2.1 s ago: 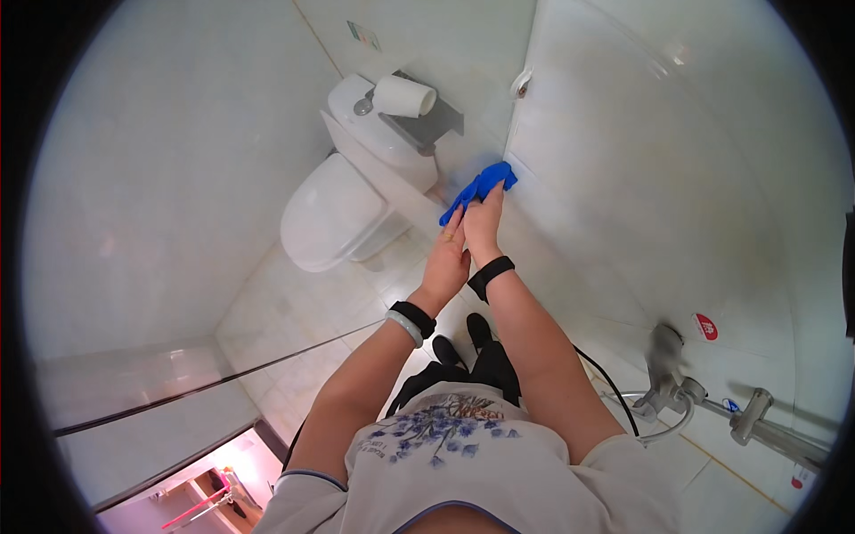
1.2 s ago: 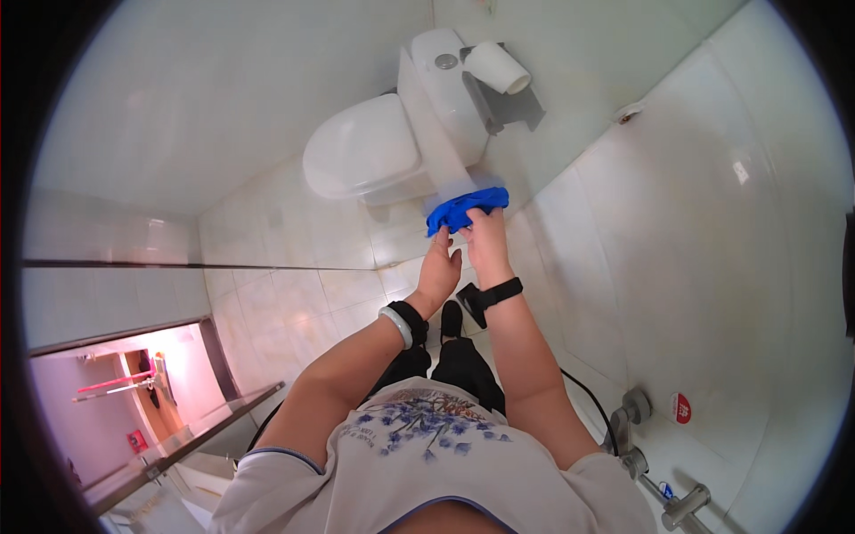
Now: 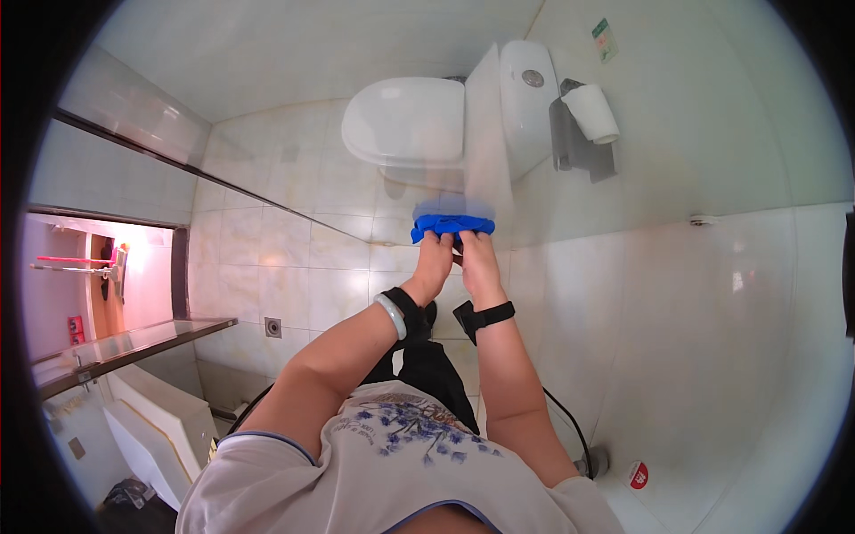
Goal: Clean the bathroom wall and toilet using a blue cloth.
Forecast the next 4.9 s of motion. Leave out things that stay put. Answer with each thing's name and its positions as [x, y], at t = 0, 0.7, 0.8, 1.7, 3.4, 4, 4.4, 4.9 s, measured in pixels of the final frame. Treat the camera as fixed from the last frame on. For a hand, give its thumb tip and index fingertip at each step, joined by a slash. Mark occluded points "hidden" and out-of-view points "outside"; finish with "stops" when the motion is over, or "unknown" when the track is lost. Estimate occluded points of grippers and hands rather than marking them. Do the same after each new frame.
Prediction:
blue cleaning cloth: [453, 224] [399, 217] [399, 215] [367, 213] [319, 192] [325, 202] [331, 209] [335, 208]
left hand: [450, 230]/[453, 228] [393, 218]/[395, 208] [396, 217]/[397, 208] [375, 215]/[367, 202] [322, 205]/[314, 169] [326, 209]/[322, 192] [328, 208]/[325, 194] [335, 208]/[333, 199]
right hand: [460, 226]/[452, 226] [426, 230]/[422, 235] [426, 230]/[422, 235] [404, 248]/[404, 228] [346, 279]/[342, 272] [343, 240]/[342, 223] [349, 230]/[347, 218] [358, 228]/[355, 218]

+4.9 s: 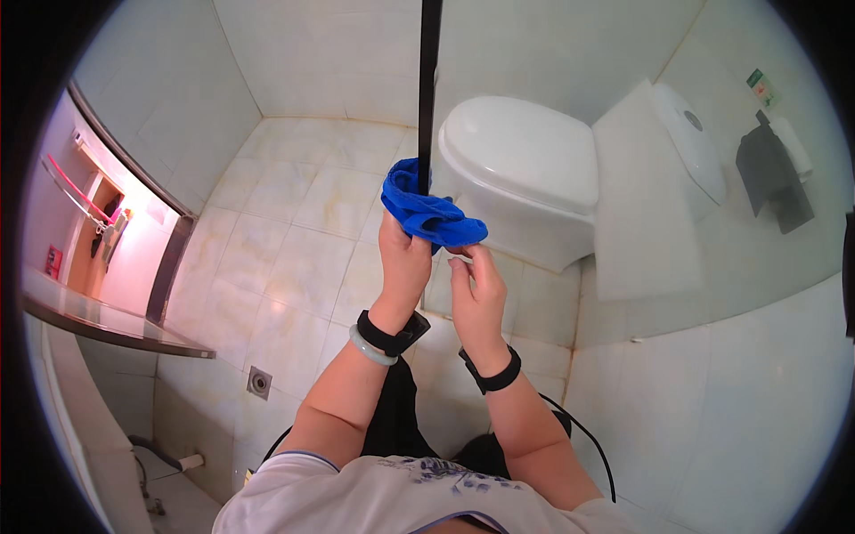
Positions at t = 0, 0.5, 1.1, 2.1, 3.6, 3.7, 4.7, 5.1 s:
blue cleaning cloth: [427, 214] [429, 245] [499, 131] [474, 250] [600, 242] [654, 203] [555, 268] [655, 237]
left hand: [426, 212]/[427, 198] [432, 247]/[430, 233] [488, 157]/[473, 89] [454, 264]/[490, 260] [588, 259]/[628, 260] [636, 219]/[677, 223] [540, 281]/[571, 268] [647, 276]/[682, 279]
right hand: [458, 260]/[457, 241] [453, 278]/[454, 262] [517, 206]/[543, 162] [529, 256]/[522, 264] [598, 282]/[635, 266] [631, 269]/[679, 254] [553, 307]/[579, 285] [618, 299]/[662, 285]

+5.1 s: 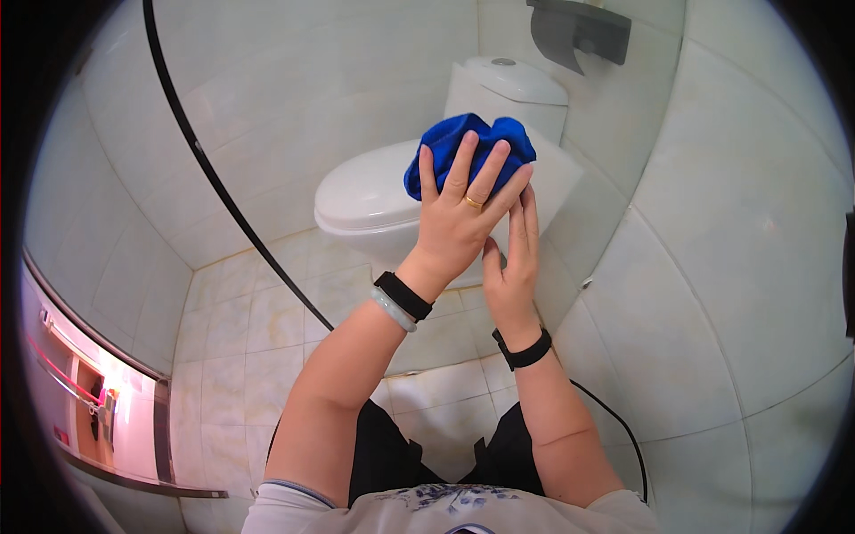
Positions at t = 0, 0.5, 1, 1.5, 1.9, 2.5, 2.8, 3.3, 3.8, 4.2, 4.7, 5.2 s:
blue cleaning cloth: [469, 158] [482, 258] [521, 130] [538, 246] [585, 132] [578, 226] [619, 133] [597, 226] [558, 284] [573, 202] [528, 290] [535, 225]
left hand: [498, 198]/[523, 170] [484, 287]/[519, 271] [528, 164]/[564, 136] [528, 288]/[570, 265] [586, 174]/[627, 153] [571, 259]/[605, 245] [616, 172]/[656, 154] [584, 257]/[615, 243] [541, 308]/[567, 297] [567, 236]/[600, 218] [517, 315]/[541, 301] [530, 253]/[561, 235]
right hand: [493, 242]/[516, 194] [504, 304]/[514, 271] [513, 310]/[526, 280] [516, 315]/[524, 290] [512, 316]/[517, 293] [518, 319]/[523, 296] [523, 318]/[528, 297] [556, 318]/[562, 301] [561, 319]/[566, 308] [554, 316]/[558, 305] [550, 315]/[554, 302] [541, 316]/[543, 302]

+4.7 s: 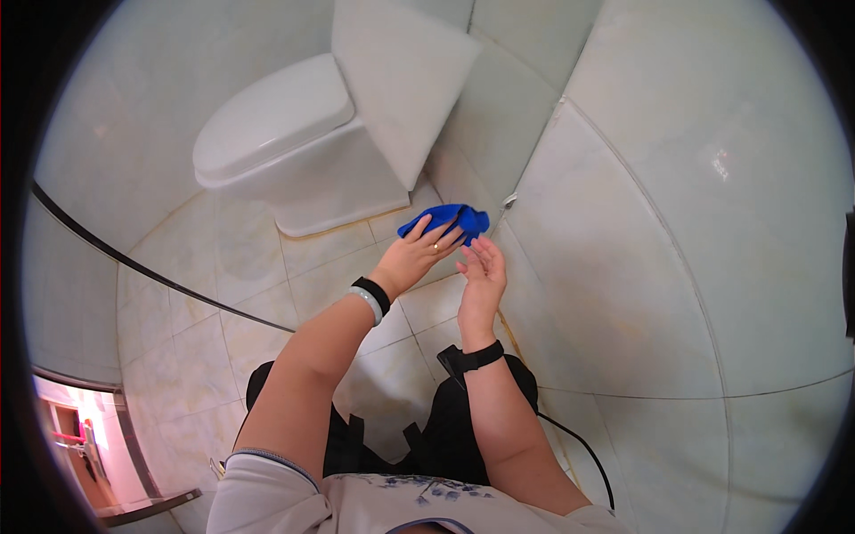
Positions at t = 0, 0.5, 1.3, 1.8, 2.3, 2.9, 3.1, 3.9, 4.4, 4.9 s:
blue cleaning cloth: [446, 223] [440, 143] [400, 233] [369, 206] [343, 238] [337, 264] [328, 267] [287, 273] [262, 282] [200, 259]
left hand: [435, 254]/[464, 236] [436, 181]/[478, 155] [390, 260]/[424, 244] [363, 235]/[398, 217] [342, 265]/[367, 246] [328, 287]/[358, 272] [322, 289]/[348, 273] [310, 280]/[280, 270] [289, 279]/[252, 281] [230, 261]/[188, 269]
right hand: [474, 255]/[479, 238] [462, 257]/[465, 239] [444, 257]/[446, 242] [434, 258]/[434, 241] [413, 266]/[410, 250] [385, 273]/[381, 261] [378, 279]/[374, 266] [365, 276]/[359, 266] [359, 280]/[353, 272] [354, 282]/[347, 277]

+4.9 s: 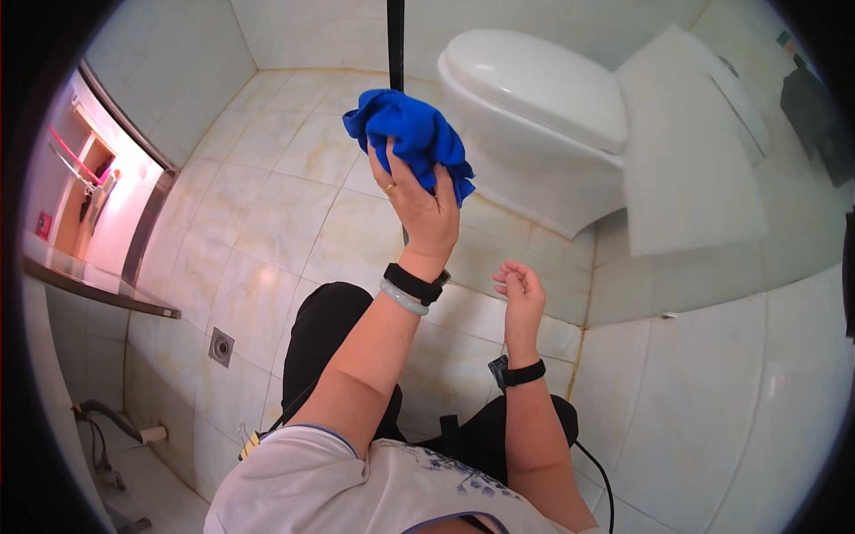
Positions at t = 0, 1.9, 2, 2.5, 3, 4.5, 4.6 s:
blue cleaning cloth: [410, 142] [451, 262] [460, 255] [517, 251] [515, 274] [583, 302] [577, 303]
left hand: [438, 169]/[392, 140] [460, 264]/[445, 253] [486, 259]/[471, 252] [511, 254]/[503, 244] [514, 287]/[506, 275] [510, 304]/[513, 286] [508, 303]/[511, 285]
right hand: [512, 274]/[506, 263] [509, 281]/[504, 271] [511, 283]/[511, 269] [522, 275]/[547, 261] [524, 272]/[527, 271] [588, 296]/[601, 295] [583, 297]/[594, 296]

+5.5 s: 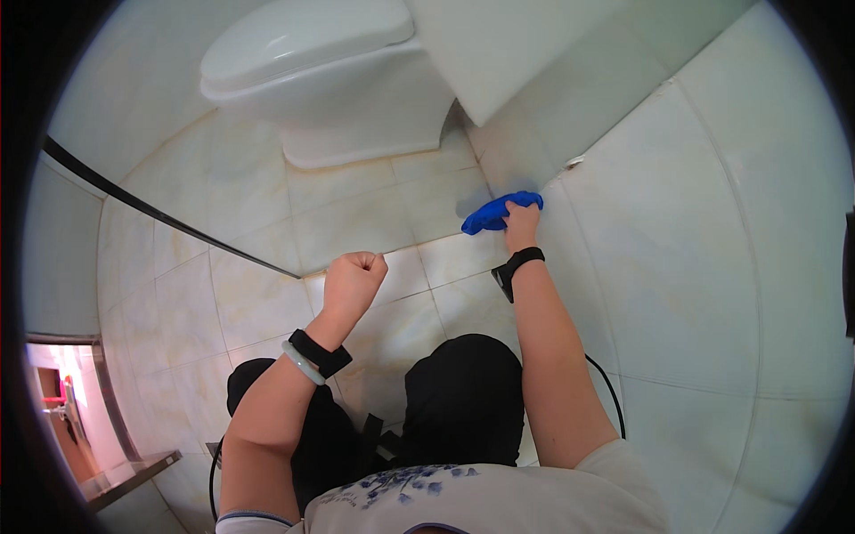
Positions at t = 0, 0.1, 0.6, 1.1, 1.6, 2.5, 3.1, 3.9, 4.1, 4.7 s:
blue cleaning cloth: [500, 211] [492, 217] [481, 225] [467, 216] [456, 239] [423, 222] [402, 245] [384, 244] [366, 226] [391, 254]
left hand: [380, 256]/[365, 283] [371, 262]/[358, 289] [370, 269]/[357, 295] [388, 269]/[371, 293] [359, 277]/[344, 303] [374, 280]/[365, 301] [367, 285]/[355, 309] [357, 302]/[347, 322] [364, 300]/[352, 320] [353, 305]/[347, 309]
right hand: [506, 199]/[519, 193] [498, 208]/[508, 201] [496, 212]/[491, 212] [481, 205]/[478, 195] [461, 242]/[467, 232] [456, 207]/[449, 202] [420, 232]/[416, 224] [407, 231]/[404, 225] [402, 213]/[392, 212] [406, 242]/[405, 238]

